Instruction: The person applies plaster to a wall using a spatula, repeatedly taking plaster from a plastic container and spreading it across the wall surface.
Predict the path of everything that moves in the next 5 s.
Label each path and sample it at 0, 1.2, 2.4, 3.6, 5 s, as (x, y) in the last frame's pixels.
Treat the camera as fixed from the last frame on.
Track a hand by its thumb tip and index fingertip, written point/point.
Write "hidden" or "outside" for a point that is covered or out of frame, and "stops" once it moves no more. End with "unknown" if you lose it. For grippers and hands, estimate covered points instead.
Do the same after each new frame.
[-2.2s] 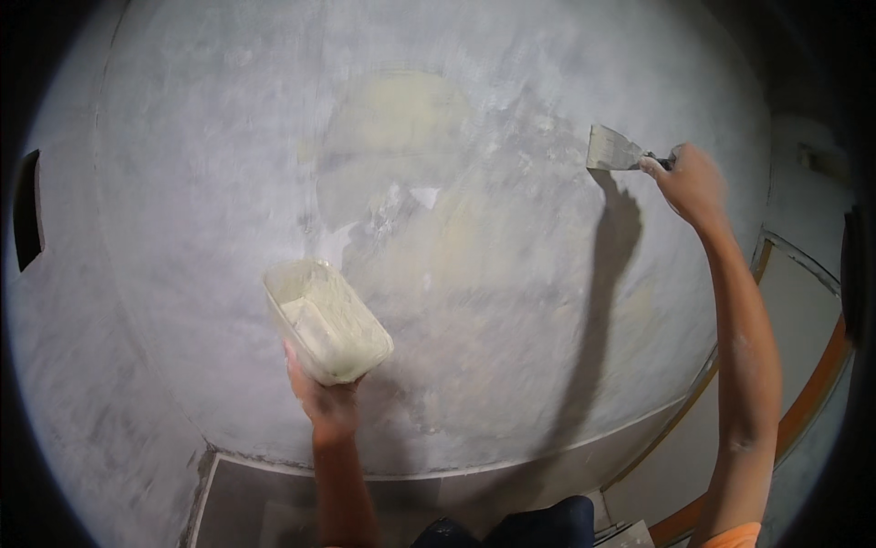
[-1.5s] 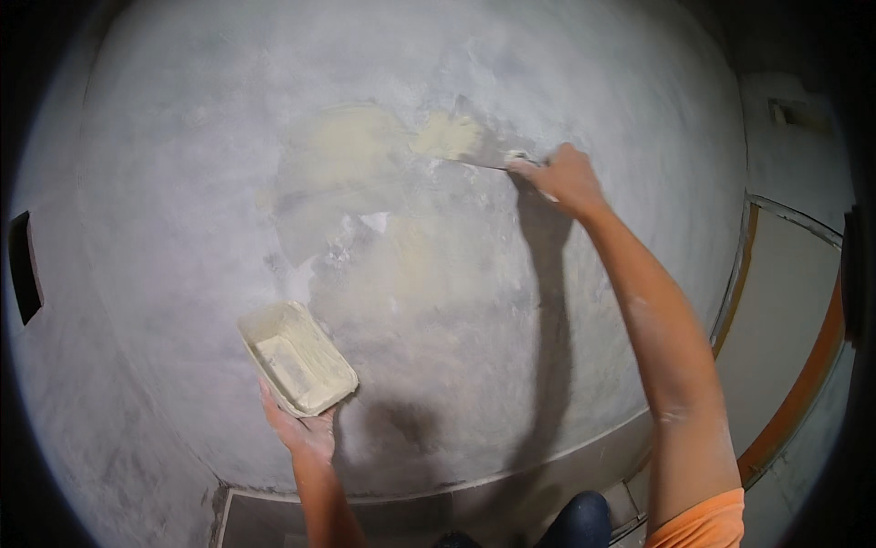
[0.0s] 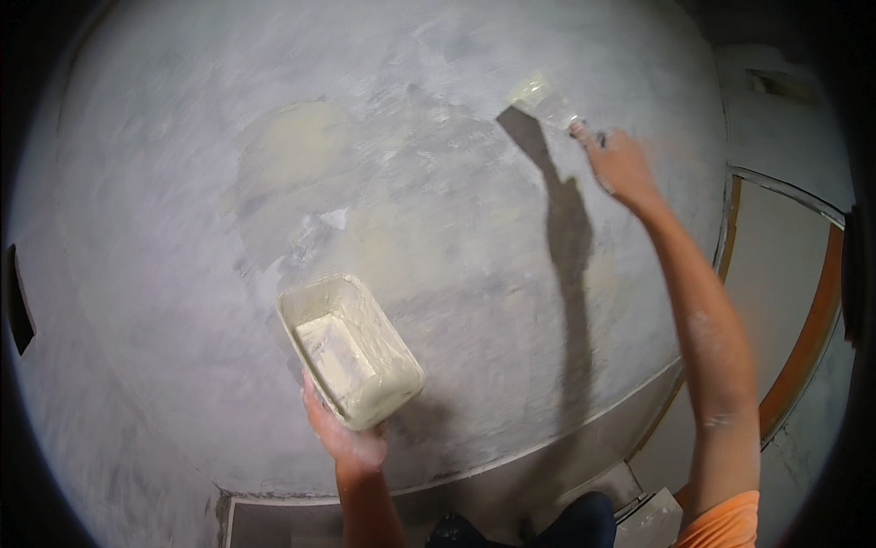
rectangular plastic plaster tub: (350, 351) (360, 379) (483, 447) (494, 462) (492, 452)
metal spatula with dark handle: (564, 118) (463, 196) (530, 471) (552, 463) (515, 482)
left hand: (305, 384)/(327, 349) (315, 407)/(339, 377) (441, 453)/(461, 446) (451, 467)/(463, 452) (447, 442)/(481, 436)
right hand: (571, 130)/(604, 155) (482, 252)/(482, 242) (532, 483)/(525, 484) (549, 492)/(562, 474) (532, 503)/(537, 488)

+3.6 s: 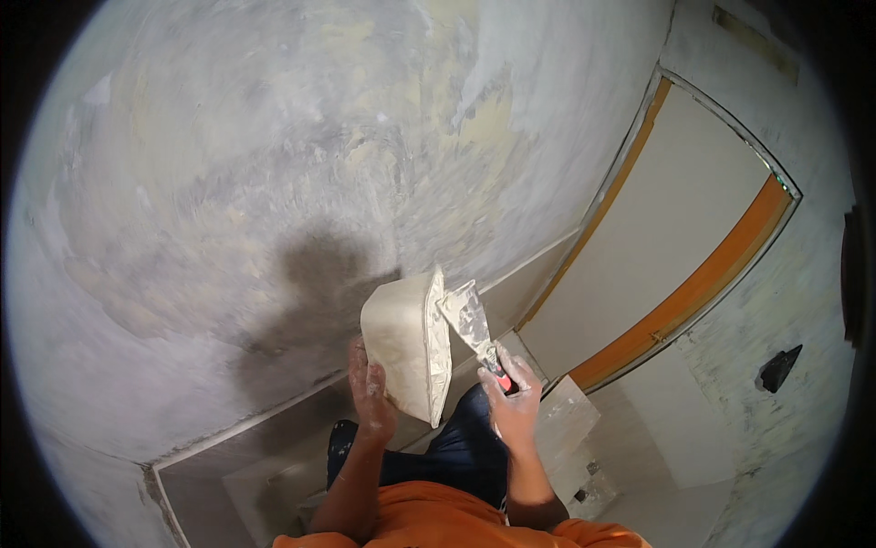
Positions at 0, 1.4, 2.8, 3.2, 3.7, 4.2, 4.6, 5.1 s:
metal spatula with dark handle: (479, 340) (444, 369) (440, 383) (485, 348) (470, 364) (459, 381) (434, 399) (425, 402)
left hand: (360, 360)/(366, 334) (347, 327)/(384, 310) (375, 337)/(410, 321) (372, 344)/(400, 325) (374, 347)/(404, 328) (359, 354)/(390, 333) (360, 350)/(387, 333) (365, 345)/(397, 332)
right hand: (482, 375)/(492, 353) (471, 394)/(472, 374) (464, 391)/(453, 407) (495, 386)/(495, 371) (489, 400)/(493, 379) (479, 414)/(482, 394) (454, 418)/(443, 413) (445, 414)/(438, 428)

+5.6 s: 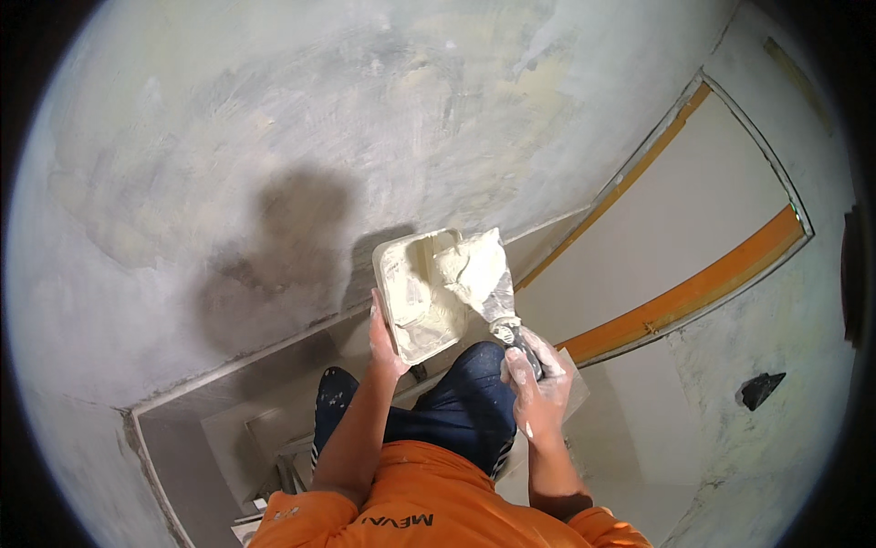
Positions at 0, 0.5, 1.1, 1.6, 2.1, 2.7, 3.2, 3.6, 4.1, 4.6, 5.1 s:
rectangular plastic plaster tub: (423, 295) (407, 294) (417, 295) (419, 280) (387, 258) (409, 280) (365, 269) (392, 280) (363, 262) (399, 284) (441, 301)
metal spatula with dark handle: (498, 310) (457, 333) (465, 333) (444, 346) (469, 369) (445, 348) (470, 365) (433, 345) (474, 360) (482, 366) (452, 357)
left hand: (368, 292)/(410, 279) (361, 293)/(392, 278) (365, 293)/(400, 277) (369, 283)/(404, 262) (343, 272)/(367, 248) (366, 296)/(399, 271) (335, 290)/(356, 266) (367, 305)/(392, 280) (330, 294)/(342, 268) (338, 281)/(366, 266) (408, 273)/(427, 286)
right hand: (505, 351)/(501, 335) (475, 371)/(483, 347) (480, 372)/(485, 351) (461, 402)/(460, 370) (496, 412)/(494, 390) (461, 372)/(451, 390) (487, 389)/(473, 392) (437, 373)/(441, 355) (475, 387)/(478, 372) (506, 397)/(507, 377) (477, 372)/(472, 354)

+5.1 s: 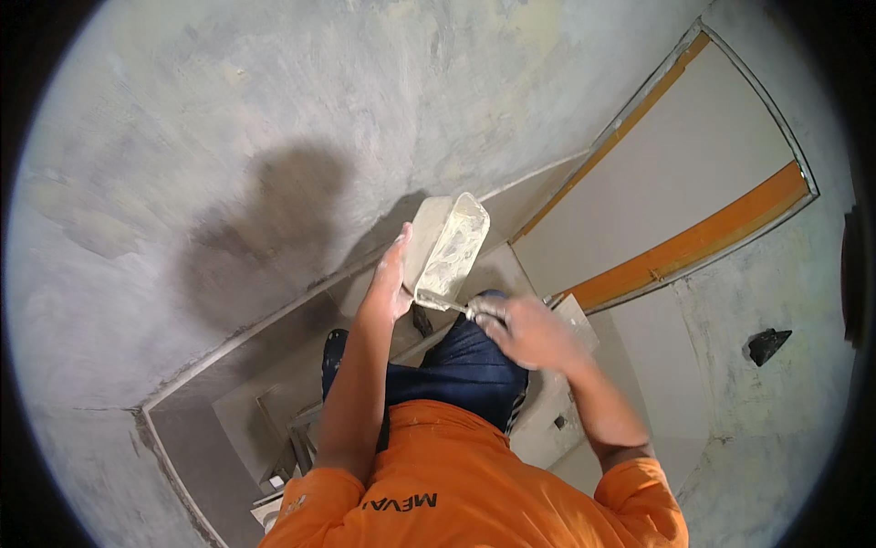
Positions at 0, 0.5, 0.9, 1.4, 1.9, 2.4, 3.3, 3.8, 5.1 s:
rectangular plastic plaster tub: (443, 249) (445, 269) (425, 256) (453, 183) outside outside outside outside outside
metal spatula with dark handle: (460, 308) (479, 307) (484, 304) (586, 128) outside hidden hidden outside hidden
left hand: (407, 221)/(428, 234) (420, 247)/(433, 267) (403, 243)/(418, 261) (410, 175)/(456, 174) outside outside outside outside outside
right hand: (487, 322)/(480, 304) (505, 321)/(503, 316) (514, 313)/(504, 312) (612, 157)/(572, 157) outside unknown

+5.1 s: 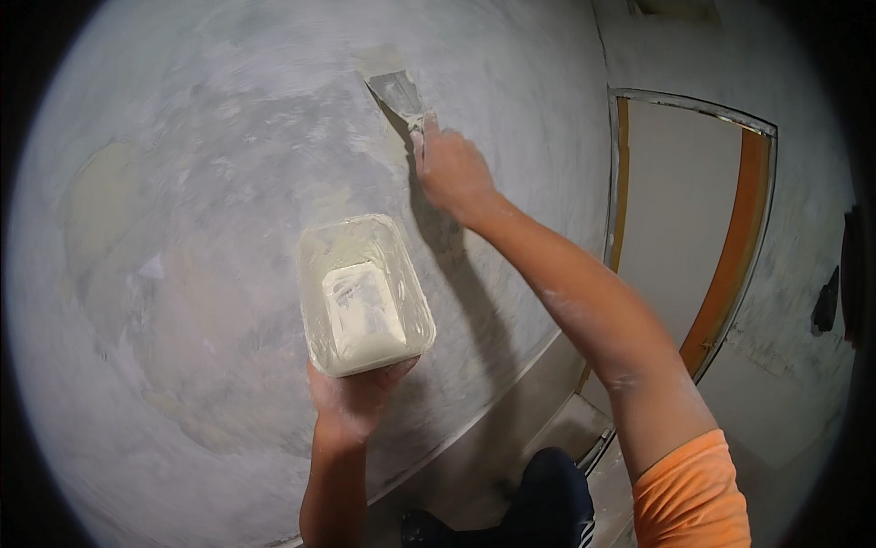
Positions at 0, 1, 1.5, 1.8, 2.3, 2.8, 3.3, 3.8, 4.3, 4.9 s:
metal spatula with dark handle: (408, 112) (453, 221) (444, 195) (468, 310) (448, 209) (455, 191) (475, 317) (419, 97) (461, 247) (427, 214)
left hand: (324, 315)/(369, 288) (330, 318)/(373, 295) (326, 324)/(367, 301) (323, 324)/(361, 304) (327, 322)/(365, 300) (339, 315)/(360, 292) (343, 321)/(358, 301) (327, 327)/(365, 304) (408, 339)/(366, 308) (337, 327)/(360, 301)
right hand: (419, 138)/(431, 131) (461, 253)/(470, 236) (448, 224)/(458, 215) (477, 327)/(482, 315) (450, 238)/(460, 229) (463, 216)/(470, 207) (484, 336)/(491, 322) (427, 133)/(433, 109) (475, 275)/(471, 249) (431, 249)/(433, 223)

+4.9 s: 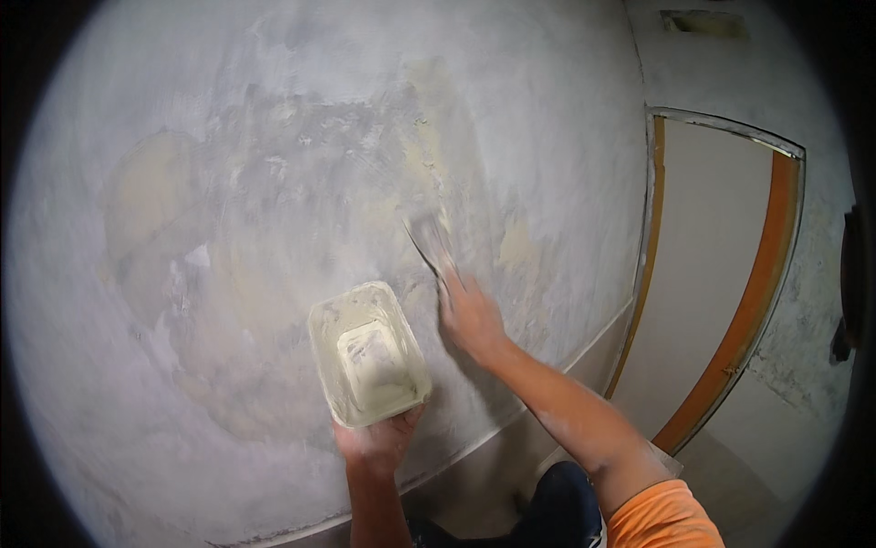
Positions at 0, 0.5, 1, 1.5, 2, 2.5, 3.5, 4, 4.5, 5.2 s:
metal spatula with dark handle: (441, 258) (412, 144) (495, 307) (463, 279) (422, 164) (447, 244) (445, 135) (444, 239) (429, 174) (409, 211)
left hand: (347, 379)/(371, 352) (415, 392)/(375, 353) (366, 385)/(373, 358) (336, 384)/(366, 357) (344, 384)/(378, 356) (344, 380)/(375, 350) (345, 387)/(372, 353) (341, 386)/(366, 353) (348, 387)/(371, 351) (357, 385)/(370, 348)
right hand: (445, 294)/(447, 266) (432, 179)/(432, 163) (510, 336)/(508, 313) (473, 321)/(471, 285) (445, 208)/(442, 173) (456, 281)/(459, 255) (463, 174)/(457, 149) (469, 258)/(457, 227) (449, 219)/(444, 187) (428, 262)/(425, 230)

